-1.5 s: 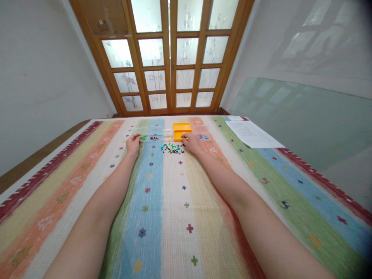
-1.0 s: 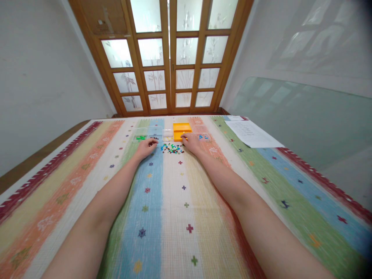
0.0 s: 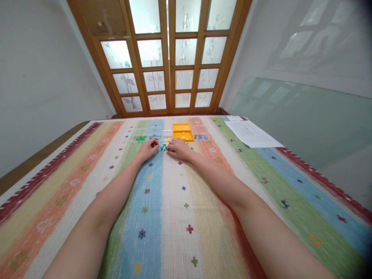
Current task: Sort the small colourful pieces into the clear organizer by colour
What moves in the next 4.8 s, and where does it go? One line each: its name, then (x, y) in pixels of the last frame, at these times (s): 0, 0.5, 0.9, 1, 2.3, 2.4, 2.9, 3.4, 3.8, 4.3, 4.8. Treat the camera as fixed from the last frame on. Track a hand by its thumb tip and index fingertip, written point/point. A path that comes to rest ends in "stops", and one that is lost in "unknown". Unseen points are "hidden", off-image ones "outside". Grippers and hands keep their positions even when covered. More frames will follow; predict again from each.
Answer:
small green bead: hidden hidden hidden hidden hidden hidden (164, 147) (143, 137) hidden hidden hidden
left hand: (160, 147)/(159, 146) (153, 140)/(153, 138) (153, 140)/(151, 134) (153, 140)/(152, 135) (165, 151)/(170, 149) (165, 151)/(170, 149) (163, 148)/(169, 147) (142, 140)/(146, 136) (143, 142)/(145, 136) (149, 142)/(152, 137) (152, 143)/(156, 138)
right hand: (168, 152)/(167, 152) (166, 154)/(166, 155) (165, 154)/(166, 155) (165, 154)/(166, 155) (184, 137)/(181, 136) (183, 137)/(180, 136) (182, 138)/(179, 138) (172, 145)/(170, 144) (165, 155)/(160, 152) (165, 155)/(161, 155) (166, 150)/(161, 150)

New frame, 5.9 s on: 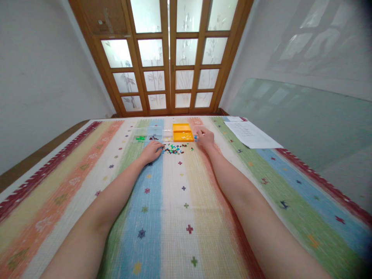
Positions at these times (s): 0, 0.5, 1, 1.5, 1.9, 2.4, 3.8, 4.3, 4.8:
right hand: (199, 131)/(196, 134) (185, 144)/(183, 144) (184, 144)/(182, 145) (177, 147)/(174, 147) (178, 145)/(176, 146) (178, 145)/(177, 146) (179, 141)/(176, 141) stops

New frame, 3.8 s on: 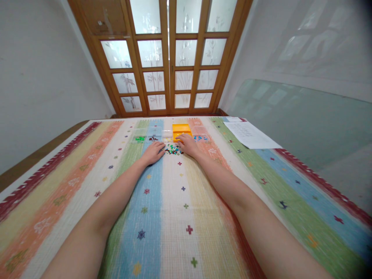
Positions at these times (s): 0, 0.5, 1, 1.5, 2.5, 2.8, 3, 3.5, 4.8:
left hand: (165, 152)/(167, 147) (166, 150)/(167, 149) (165, 149)/(168, 148) (165, 150)/(168, 149) (160, 146)/(162, 139) (170, 151)/(172, 146) stops

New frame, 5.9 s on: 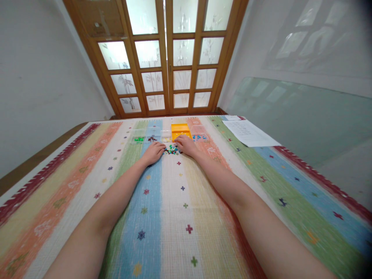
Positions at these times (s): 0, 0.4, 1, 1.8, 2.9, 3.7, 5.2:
left hand: (165, 150)/(169, 149) (157, 143)/(161, 142) (165, 150)/(168, 150) (166, 151)/(169, 150) (165, 150)/(169, 148) (163, 147)/(166, 145) (162, 151)/(164, 151)

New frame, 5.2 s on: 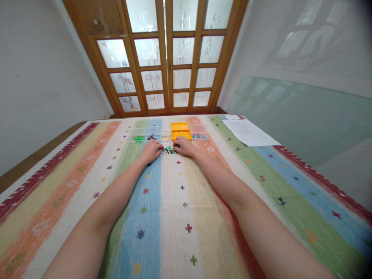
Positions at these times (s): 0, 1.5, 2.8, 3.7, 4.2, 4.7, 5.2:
small blue bead: hidden (163, 151) (199, 133) hidden hidden hidden hidden
left hand: (162, 150)/(164, 150) (156, 143)/(159, 142) (162, 148)/(165, 149) (161, 148)/(163, 148) (140, 137)/(142, 135) (133, 138)/(135, 134) unknown
right hand: (175, 147)/(174, 148) (164, 153)/(161, 151) (201, 128)/(197, 131) (181, 135)/(181, 140) (169, 145)/(168, 147) (163, 155)/(159, 153) (162, 156)/(158, 154)

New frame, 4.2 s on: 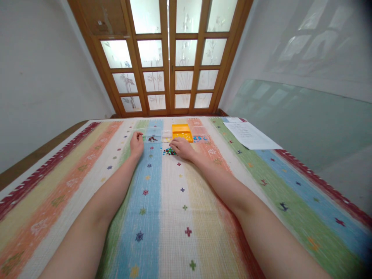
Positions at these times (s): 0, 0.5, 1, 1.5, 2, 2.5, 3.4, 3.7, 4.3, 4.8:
left hand: (141, 137)/(143, 135) (134, 138)/(135, 134) unknown
right hand: (170, 146)/(169, 148) (163, 156)/(159, 154) (162, 157)/(158, 155) (179, 137)/(176, 137) (164, 154)/(160, 148) (163, 155)/(158, 152) (163, 155)/(159, 153) (164, 154)/(161, 154) (200, 127)/(194, 127) (205, 129)/(200, 132)

